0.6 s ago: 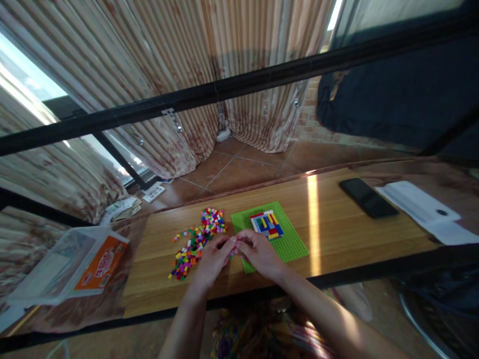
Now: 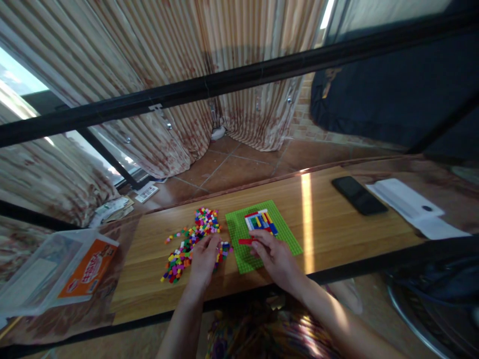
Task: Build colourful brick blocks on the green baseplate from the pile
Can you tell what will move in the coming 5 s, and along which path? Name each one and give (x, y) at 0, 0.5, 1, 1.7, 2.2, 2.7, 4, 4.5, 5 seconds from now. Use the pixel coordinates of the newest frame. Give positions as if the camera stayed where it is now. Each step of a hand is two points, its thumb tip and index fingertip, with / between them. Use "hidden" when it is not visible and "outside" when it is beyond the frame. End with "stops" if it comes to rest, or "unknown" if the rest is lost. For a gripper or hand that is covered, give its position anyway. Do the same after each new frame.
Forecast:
long red brick: (246, 241) (272, 222) (267, 227) stops
left hand: (221, 234)/(222, 242) (217, 233)/(221, 232) (224, 235)/(227, 232) (242, 243)/(244, 235) (255, 253)/(257, 238) (255, 255)/(257, 238) (257, 256)/(259, 238) (257, 255)/(259, 238) (255, 259)/(257, 241)
right hand: (255, 243)/(248, 237) (271, 223)/(270, 224) (266, 227)/(267, 232) (264, 228)/(268, 230) (267, 234)/(269, 231) (267, 227)/(271, 234) (267, 218)/(276, 229) (262, 218)/(271, 221) (277, 212)/(279, 220)

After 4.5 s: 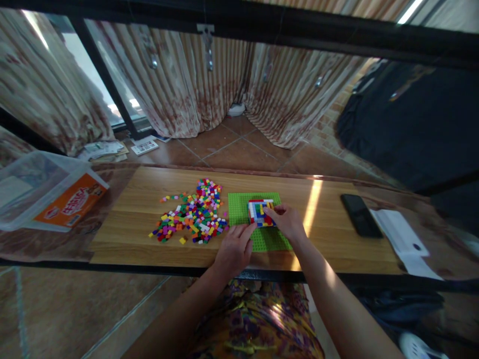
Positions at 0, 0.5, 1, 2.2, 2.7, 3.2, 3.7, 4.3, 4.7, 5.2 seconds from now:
wooden board: (251, 221) (251, 221) (251, 221) (251, 221) (251, 221) (251, 221) (251, 223) (256, 233) (260, 234) (258, 229)
left hand: (250, 240)/(258, 224) (247, 242)/(255, 227) (203, 257)/(209, 253) (208, 241)/(209, 243) (211, 241)/(208, 244) (213, 221)/(212, 227) (209, 171)/(207, 175) (208, 177)/(208, 180) (205, 174)/(209, 176) (206, 181)/(211, 187)
right hand: (265, 207)/(271, 212) (284, 205)/(280, 214) (299, 239)/(300, 238) (294, 240)/(294, 239) (297, 234)/(293, 234) (303, 213)/(295, 211) (275, 180)/(272, 179) (278, 187)/(275, 185) (284, 187)/(279, 183) (225, 236)/(219, 233)

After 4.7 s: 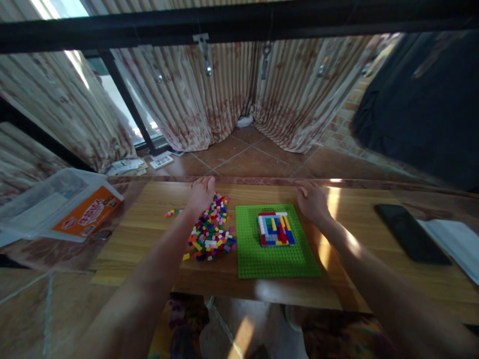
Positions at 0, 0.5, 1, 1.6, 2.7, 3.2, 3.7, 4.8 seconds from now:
wooden board: (271, 241) (263, 234) stops
small blue brick: hidden (231, 240) (244, 223) (301, 208) (284, 212) stops
left hand: (212, 179)/(216, 182) (211, 185)/(217, 191) (236, 199)/(238, 196) (271, 250)/(278, 211) (267, 239)/(275, 206) (269, 240)/(275, 207) (268, 241)/(275, 207) (260, 229)/(261, 199)
right hand: (296, 189)/(291, 185) (232, 243)/(226, 240) (248, 225)/(239, 222) (297, 212)/(294, 205) (290, 212)/(283, 214) (286, 212)/(280, 216) (288, 209)/(285, 211) (285, 206)/(285, 211)

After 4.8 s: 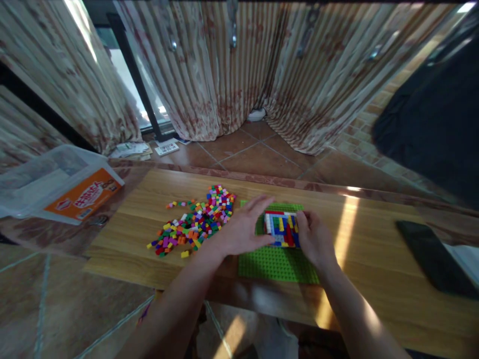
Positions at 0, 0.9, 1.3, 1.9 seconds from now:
small yellow brick: hidden hidden (239, 207) (267, 215)
left hand: (268, 234)/(274, 200) (220, 218)/(221, 219) (240, 211)/(241, 214) (265, 218)/(267, 204)
right hand: (299, 211)/(296, 216) (306, 206)/(295, 215) (304, 207)/(294, 209) (273, 217)/(264, 214)

